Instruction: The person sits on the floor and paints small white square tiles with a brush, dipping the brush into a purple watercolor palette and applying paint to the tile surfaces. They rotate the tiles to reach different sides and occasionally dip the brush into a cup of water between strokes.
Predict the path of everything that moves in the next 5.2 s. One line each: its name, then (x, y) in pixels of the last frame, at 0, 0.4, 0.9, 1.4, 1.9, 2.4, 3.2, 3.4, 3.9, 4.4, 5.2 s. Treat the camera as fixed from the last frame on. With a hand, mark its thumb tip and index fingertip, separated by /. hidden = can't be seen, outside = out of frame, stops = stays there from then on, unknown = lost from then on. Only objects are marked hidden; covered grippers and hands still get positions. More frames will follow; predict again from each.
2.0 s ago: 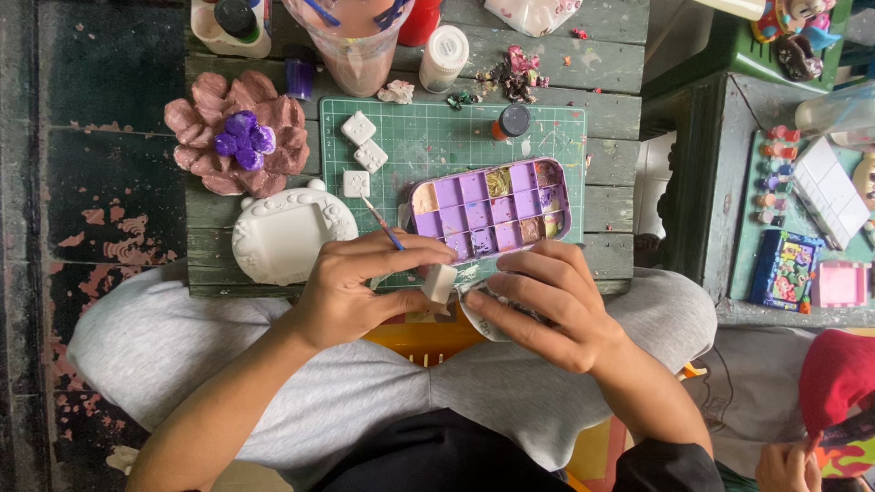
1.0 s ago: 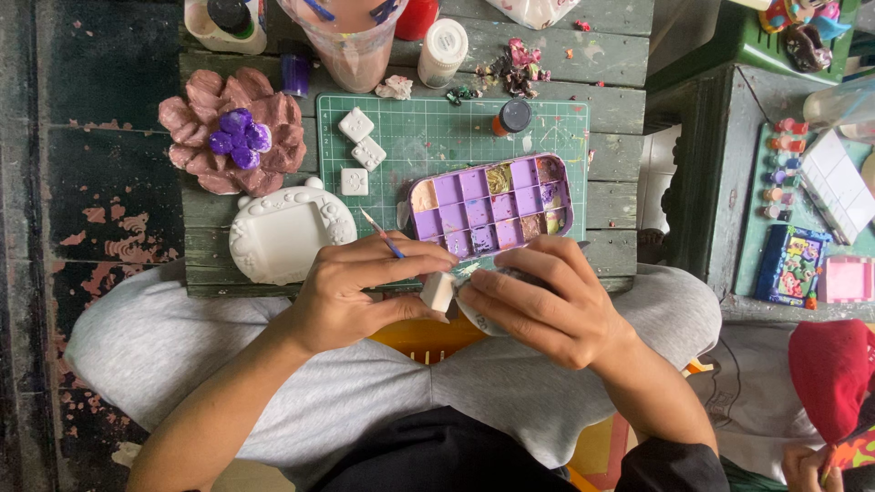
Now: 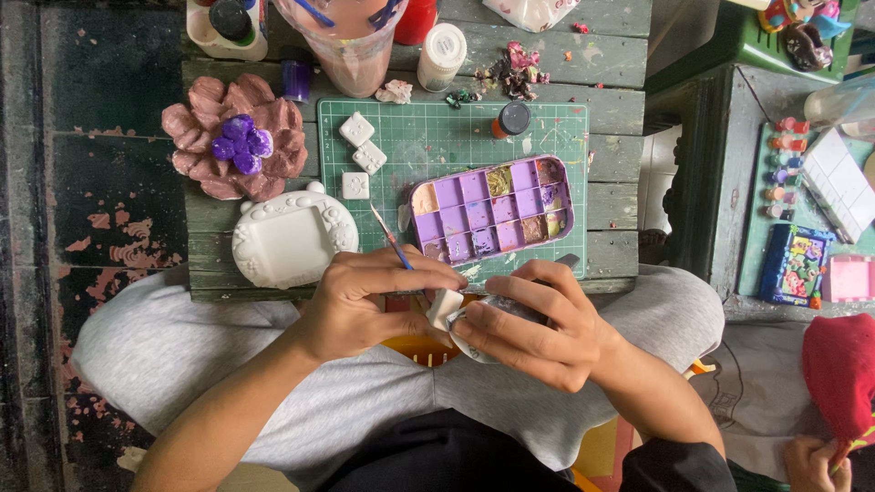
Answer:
small white square tile: (444, 309) (443, 302) (445, 302) (445, 304) (443, 292) (440, 286) (438, 285) (439, 286) (439, 286) (440, 329) (437, 324)
thin blue paintbrush: (405, 260) (408, 256) (408, 258) (408, 260) (404, 255) (401, 252) (400, 253) (401, 254) (401, 254) (400, 278) (399, 278)
folded gray sandpaper: (509, 313) (509, 309) (509, 305) (508, 306) (501, 287) (498, 294) (527, 279) (528, 280) (527, 279) (548, 332) (520, 328)
left hand: (439, 326)/(452, 284) (439, 328)/(451, 281) (440, 331)/(452, 284) (440, 331)/(450, 286) (438, 327)/(445, 274) (437, 322)/(438, 271) (432, 318)/(434, 276) (435, 321)/(438, 274) (435, 319)/(437, 274) (432, 370)/(440, 313) (431, 364)/(435, 306)
right hand: (477, 327)/(462, 321) (479, 321)/(465, 316) (476, 316)/(462, 315) (477, 321)/(462, 318) (486, 285)/(477, 281) (476, 299)/(471, 301) (476, 297)/(461, 302) (479, 297)/(460, 305) (472, 299)/(463, 300) (508, 340)/(520, 353) (475, 359)/(477, 356)

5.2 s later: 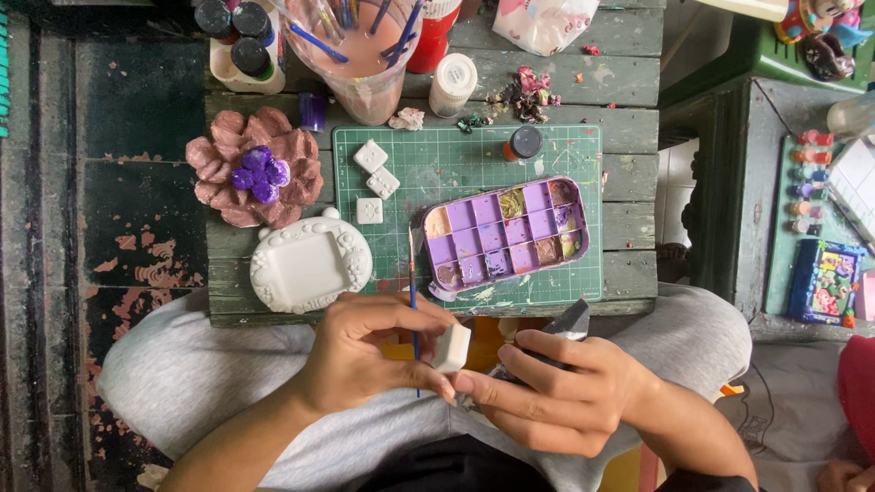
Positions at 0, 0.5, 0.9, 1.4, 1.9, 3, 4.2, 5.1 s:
small white square tile: (451, 348) (447, 329) (455, 337) (461, 339) (459, 331) (458, 323) (461, 327) (472, 342)
thin blue paintbrush: (413, 302) (393, 275) (385, 293) (394, 299) (398, 302) (409, 308) (407, 296) (417, 281)
folded gray sandpaper: (536, 354) (526, 345) (522, 300) (510, 307) (511, 302) (536, 329) (523, 339) (527, 378)
left hand: (445, 390)/(449, 330) (447, 363)/(454, 306) (447, 348)/(457, 309) (452, 347)/(462, 311) (451, 333)/(461, 302) (437, 333)/(450, 299) (449, 338)/(458, 295) (453, 345)/(470, 322)
right hand: (491, 385)/(492, 384) (503, 349)/(516, 308) (509, 329)/(504, 273) (489, 353)/(485, 284) (490, 328)/(488, 282) (505, 334)/(498, 334) (475, 364)/(497, 303) (494, 370)/(504, 347)

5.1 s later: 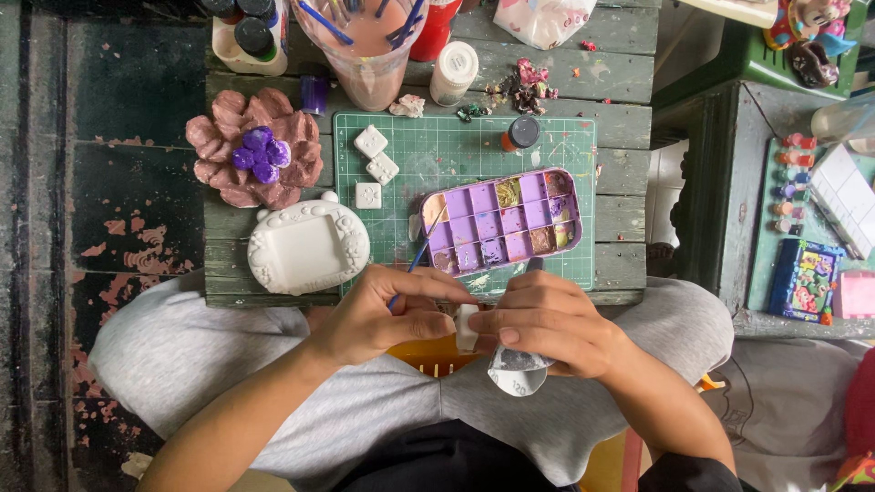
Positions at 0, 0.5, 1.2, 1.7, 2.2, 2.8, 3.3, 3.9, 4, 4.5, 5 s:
thin blue paintbrush: (413, 267) (411, 268) (419, 262) (417, 267) (421, 271) (424, 270) (422, 272) (425, 272) (422, 271) (424, 269) (429, 274)
folded gray sandpaper: (520, 359) (508, 363) (513, 324) (520, 305) (518, 319) (517, 306) (521, 313) (519, 329) (520, 315) (527, 320) (525, 302)
right hand: (487, 353)/(498, 329) (498, 341)/(492, 327) (476, 377)/(482, 314) (474, 353)/(477, 318) (470, 363)/(471, 337) (473, 348)/(475, 325) (471, 358)/(473, 332) (469, 377)/(470, 353) (470, 355)/(473, 335) (484, 352)/(496, 326) (478, 337)/(480, 328)

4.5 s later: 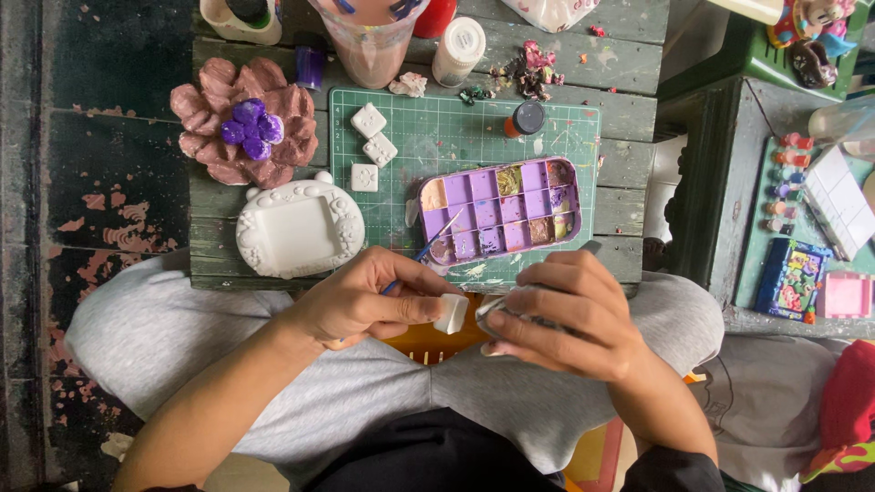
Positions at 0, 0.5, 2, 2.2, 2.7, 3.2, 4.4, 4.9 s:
small white square tile: (451, 313) (452, 321) (456, 290) (457, 290) (453, 285) (453, 286) (455, 310) (455, 313)
thin blue paintbrush: (420, 256) (425, 261) (394, 242) (396, 241) (393, 240) (392, 239) (399, 253) (401, 257)
folded gray sandpaper: (525, 312) (523, 293) (525, 302) (527, 306) (532, 304) (528, 305) stops
left hand: (433, 311)/(454, 306) (438, 316)/(458, 314) (444, 292)/(453, 284) (443, 292)/(451, 288) (440, 283)/(450, 281) (440, 286)/(449, 282) (447, 325)/(454, 304) (447, 332)/(455, 301)
right hand: (480, 342)/(493, 317) (473, 327)/(477, 318) (471, 324)/(486, 313) (473, 328)/(488, 318) (481, 323)/(492, 316) (469, 321)/(484, 312) (472, 346)/(477, 325) (471, 345)/(474, 327)

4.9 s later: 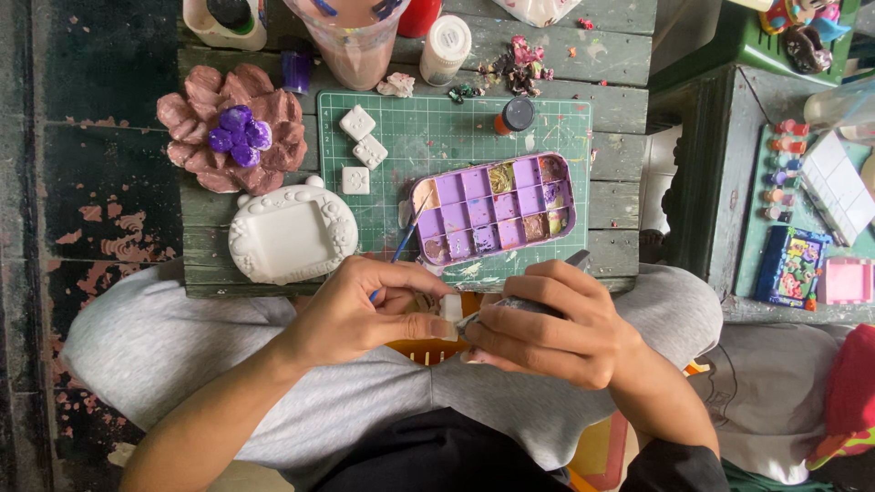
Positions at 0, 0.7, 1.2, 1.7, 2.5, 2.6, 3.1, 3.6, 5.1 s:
small white square tile: (451, 313) (451, 313) (452, 309) (452, 309) (452, 321) (452, 323) (453, 315) (452, 322) (439, 326)
thin blue paintbrush: (395, 258) (380, 263) (381, 259) (380, 266) (385, 293) (385, 293) (389, 292) (385, 292) (398, 268)
folded gray sandpaper: (520, 305) (524, 310) (531, 320) (536, 305) (516, 316) (516, 316) (520, 308) (515, 319) (517, 305)
left hand: (444, 333)/(452, 300) (446, 340)/(453, 286) (444, 337)/(447, 285) (446, 335)/(451, 283) (444, 337)/(455, 291) (444, 339)/(457, 292) (439, 330)/(455, 287) (441, 334)/(457, 293) (423, 333)/(447, 301)
right hand: (468, 345)/(470, 327) (468, 357)/(485, 336) (471, 342)/(486, 335) (488, 325)/(499, 301) (471, 353)/(474, 326) (473, 347)/(477, 321) (477, 331)/(478, 311) (467, 345)/(474, 324) (476, 344)/(477, 312)

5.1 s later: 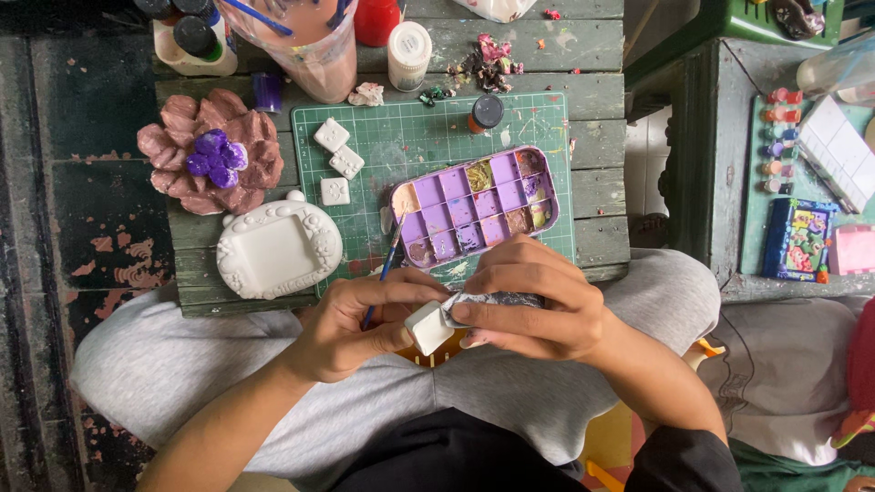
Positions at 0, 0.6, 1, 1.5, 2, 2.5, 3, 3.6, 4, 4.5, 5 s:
small white square tile: (429, 328) (428, 327) (422, 314) (430, 295) (430, 294) (430, 291) (427, 288) (428, 289) (445, 391) (409, 307) (415, 327)
thin blue paintbrush: (384, 273) (388, 271) (381, 265) (368, 253) (367, 253) (366, 252) (362, 250) (379, 293) (408, 321) (383, 294) (385, 301)
folded gray sandpaper: (498, 301) (497, 305) (493, 305) (491, 318) (487, 315) (487, 313) (492, 311) (527, 290) (562, 262) (597, 146) (581, 152)
left hand: (413, 336)/(436, 302) (411, 337)/(436, 305) (400, 320)/(431, 297) (413, 311)/(428, 274) (416, 310)/(428, 273) (416, 308)/(427, 270) (414, 304)/(424, 265) (395, 304)/(426, 277) (415, 400)/(453, 374) (376, 318)/(426, 313) (379, 335)/(439, 333)
right hand: (462, 342)/(458, 311) (459, 346)/(458, 314) (458, 347)/(457, 316) (451, 354)/(454, 326) (448, 345)/(449, 319) (450, 346)/(450, 317) (456, 339)/(455, 312) (510, 329)/(517, 256) (537, 290)/(559, 219) (566, 143)/(590, 103) (563, 134)/(594, 102)

